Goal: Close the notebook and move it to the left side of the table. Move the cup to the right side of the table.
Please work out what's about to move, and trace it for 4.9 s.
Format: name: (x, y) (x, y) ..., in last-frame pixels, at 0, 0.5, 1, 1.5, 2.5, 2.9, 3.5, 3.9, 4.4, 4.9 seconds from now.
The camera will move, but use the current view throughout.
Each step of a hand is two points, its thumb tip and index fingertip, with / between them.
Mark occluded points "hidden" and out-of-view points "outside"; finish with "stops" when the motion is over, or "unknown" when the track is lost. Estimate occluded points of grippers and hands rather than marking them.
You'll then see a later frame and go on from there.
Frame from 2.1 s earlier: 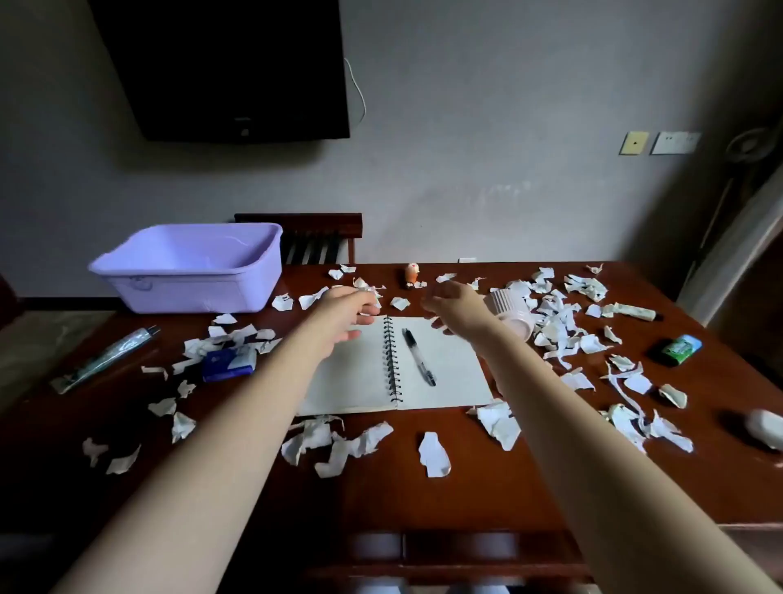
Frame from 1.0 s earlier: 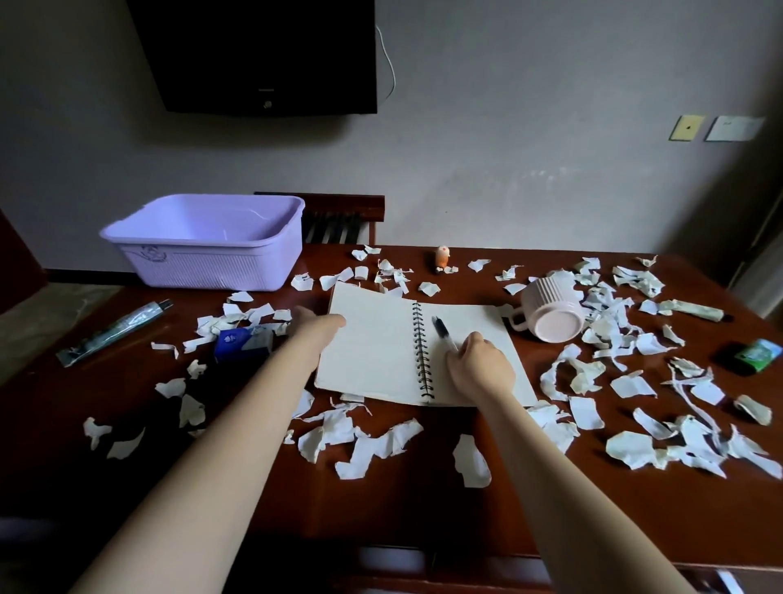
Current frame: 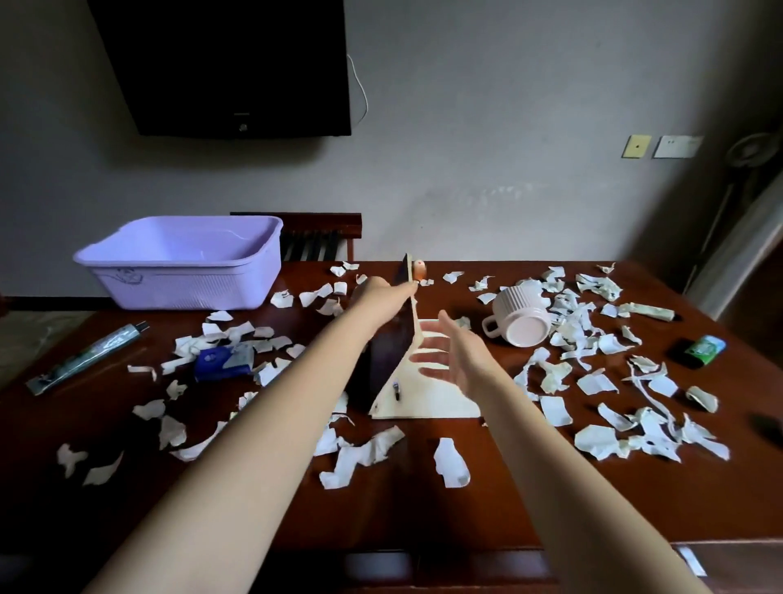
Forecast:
purple spiral notebook: (404, 361) (401, 357) (406, 343) (277, 340) (104, 399) (61, 454) (59, 451) (48, 447) (5, 466) (5, 466)
left hand: (417, 279)/(406, 297) (370, 342)/(361, 351) (395, 348)/(388, 349) (242, 347)/(243, 347) (31, 376)/(39, 393) (57, 420)/(3, 416) (88, 437)/(23, 416) (94, 437)/(38, 409) (153, 360)/(135, 352) (290, 314)/(285, 313)
right hand: (438, 313)/(415, 332) (425, 351)/(430, 337) (438, 347)/(449, 335) (320, 350)/(317, 339) (123, 410)/(126, 397) (48, 488)/(35, 501) (83, 438)/(86, 425) (137, 402)/(121, 403) (221, 360)/(228, 343) (344, 322)/(350, 314)

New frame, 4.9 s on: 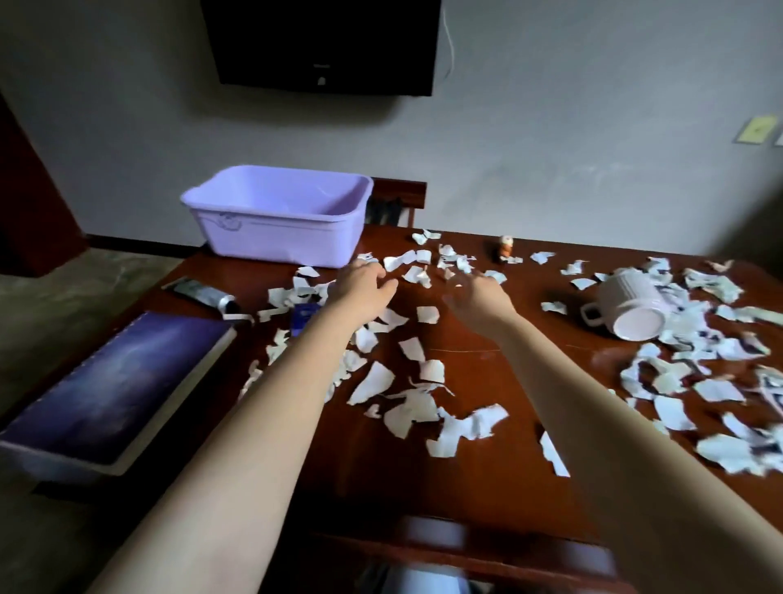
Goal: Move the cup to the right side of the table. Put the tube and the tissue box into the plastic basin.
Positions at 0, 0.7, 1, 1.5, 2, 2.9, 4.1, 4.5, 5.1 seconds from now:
pink ribbed mug: (630, 306) (609, 306) (603, 275) (692, 319) outside outside outside stops
green and blue mint tin: outside outside outside outside outside outside outside outside (768, 314)
left hand: (393, 277)/(383, 275) (564, 300)/(548, 304) (596, 265)/(578, 283) (728, 284)/(671, 293) outside outside outside/(766, 331) outside/(777, 312) (762, 327)/(731, 314)
right hand: (444, 291)/(446, 284) (598, 304)/(645, 285) (624, 269)/(644, 268) (731, 333)/(750, 293) outside outside outside outside outside

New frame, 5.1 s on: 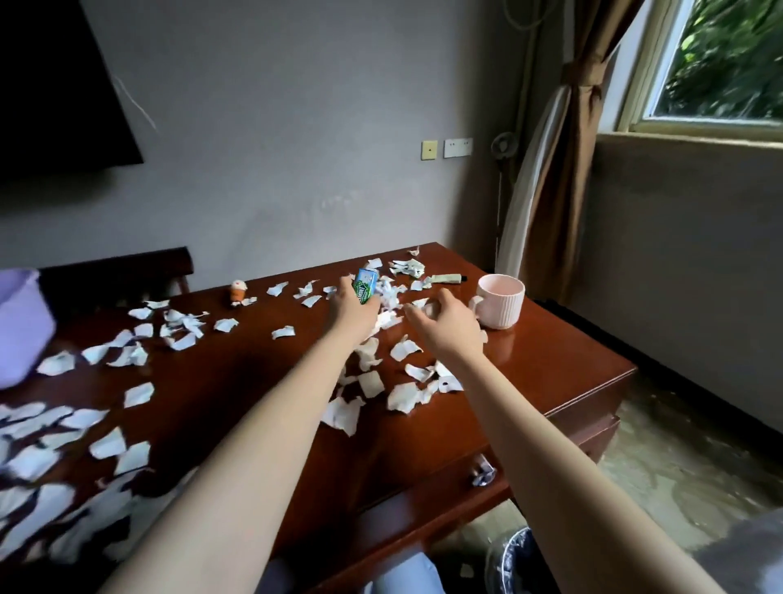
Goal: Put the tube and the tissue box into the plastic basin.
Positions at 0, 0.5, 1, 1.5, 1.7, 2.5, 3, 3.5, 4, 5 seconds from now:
green and blue mint tin: (365, 285) (68, 336) outside outside outside outside stops
white earbud case: (431, 310) (154, 308) outside outside outside hidden hidden hidden hidden hidden
left hand: (369, 295)/(354, 292) (88, 335)/(74, 345) outside outside outside outside outside outside outside outside
right hand: (404, 299)/(424, 301) (128, 325)/(158, 325) outside outside outside outside outside (33, 388)/(31, 375) outside outside

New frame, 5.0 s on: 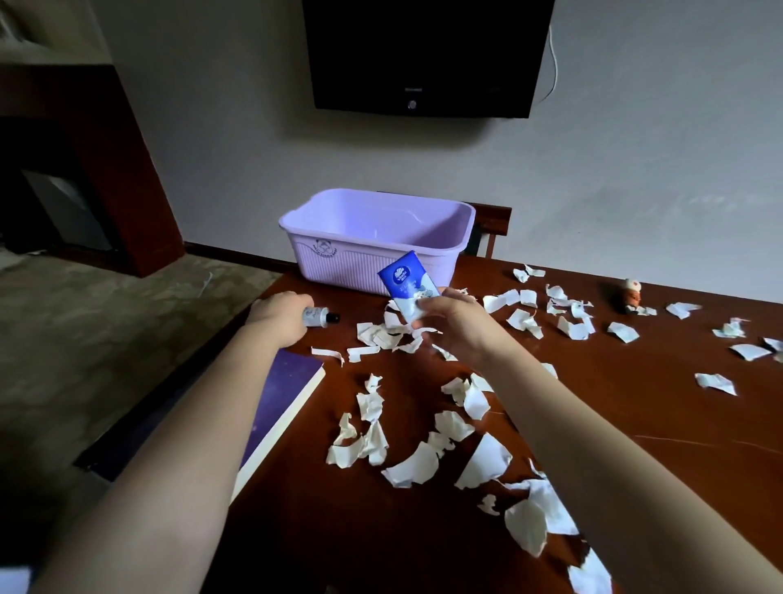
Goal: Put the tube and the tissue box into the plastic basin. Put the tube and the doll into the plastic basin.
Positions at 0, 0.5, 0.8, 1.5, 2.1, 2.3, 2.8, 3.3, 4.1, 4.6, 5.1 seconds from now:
blue tissue pack: (409, 285) (445, 212) (442, 187) (423, 205) (419, 218) (385, 228) (370, 266) hidden hidden hidden hidden
silver-green tube with black cap: (306, 317) (343, 236) (371, 186) (377, 253) (397, 259) stops
left hand: (300, 319)/(308, 310) (369, 224)/(340, 228) (389, 163)/(369, 177) (397, 242)/(381, 245) (384, 230)/(374, 240) (351, 181)/(349, 190) (360, 185)/(357, 195) (422, 175)/(421, 182) outside outside outside
right hand: (417, 306)/(424, 300) (443, 211)/(435, 217) (437, 177)/(442, 185) (422, 190)/(426, 185) (415, 200)/(426, 195) (381, 213)/(385, 203) (363, 251)/(367, 254) (451, 196)/(442, 201) outside outside outside

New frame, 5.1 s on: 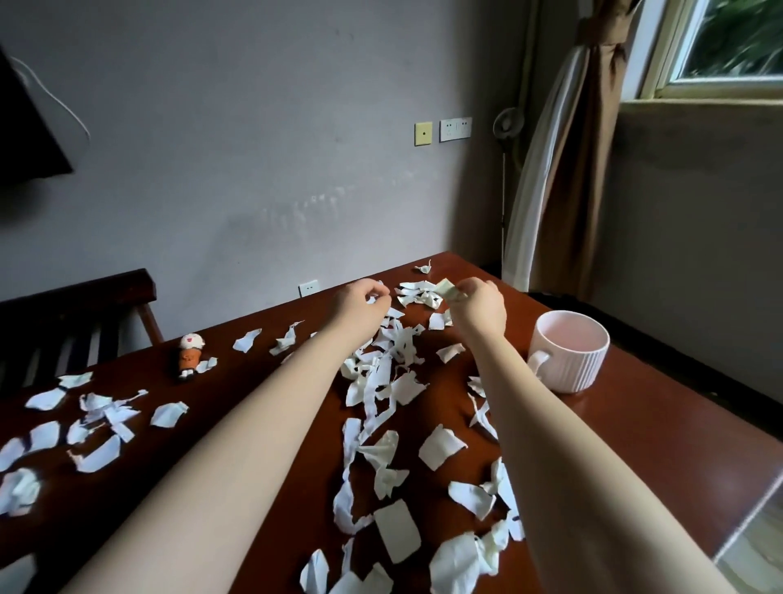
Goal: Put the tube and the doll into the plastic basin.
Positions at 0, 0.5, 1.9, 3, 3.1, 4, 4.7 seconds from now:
small cream tube with black cap: (448, 290) (241, 347) (12, 376) outside outside outside outside
small orange doll: (190, 354) (190, 354) (140, 339) outside outside outside outside
left hand: (384, 294)/(390, 293) (241, 322)/(256, 333) (40, 352)/(63, 365) outside outside outside outside
right hand: (459, 293)/(459, 283) (239, 361)/(265, 337) (139, 341)/(152, 334) outside outside outside outside

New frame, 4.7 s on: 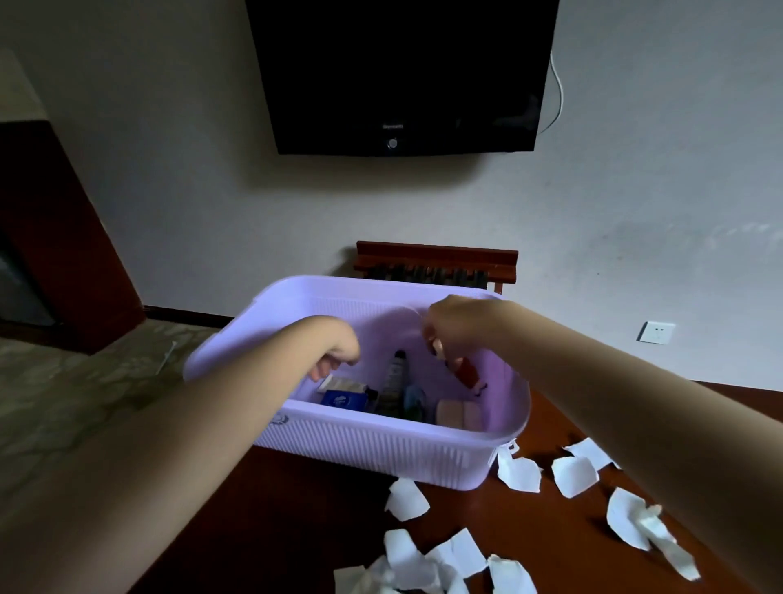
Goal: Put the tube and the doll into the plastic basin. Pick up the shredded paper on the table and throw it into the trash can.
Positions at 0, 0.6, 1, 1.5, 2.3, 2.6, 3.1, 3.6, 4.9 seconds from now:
small orange doll: (460, 366) (448, 385) (448, 385) hidden hidden hidden hidden hidden hidden
left hand: (347, 355)/(331, 370) (375, 305)/(370, 314) (440, 288)/(462, 300) outside unknown
right hand: (439, 359)/(432, 351) (432, 363)/(423, 338) (538, 347)/(515, 333) outside unknown

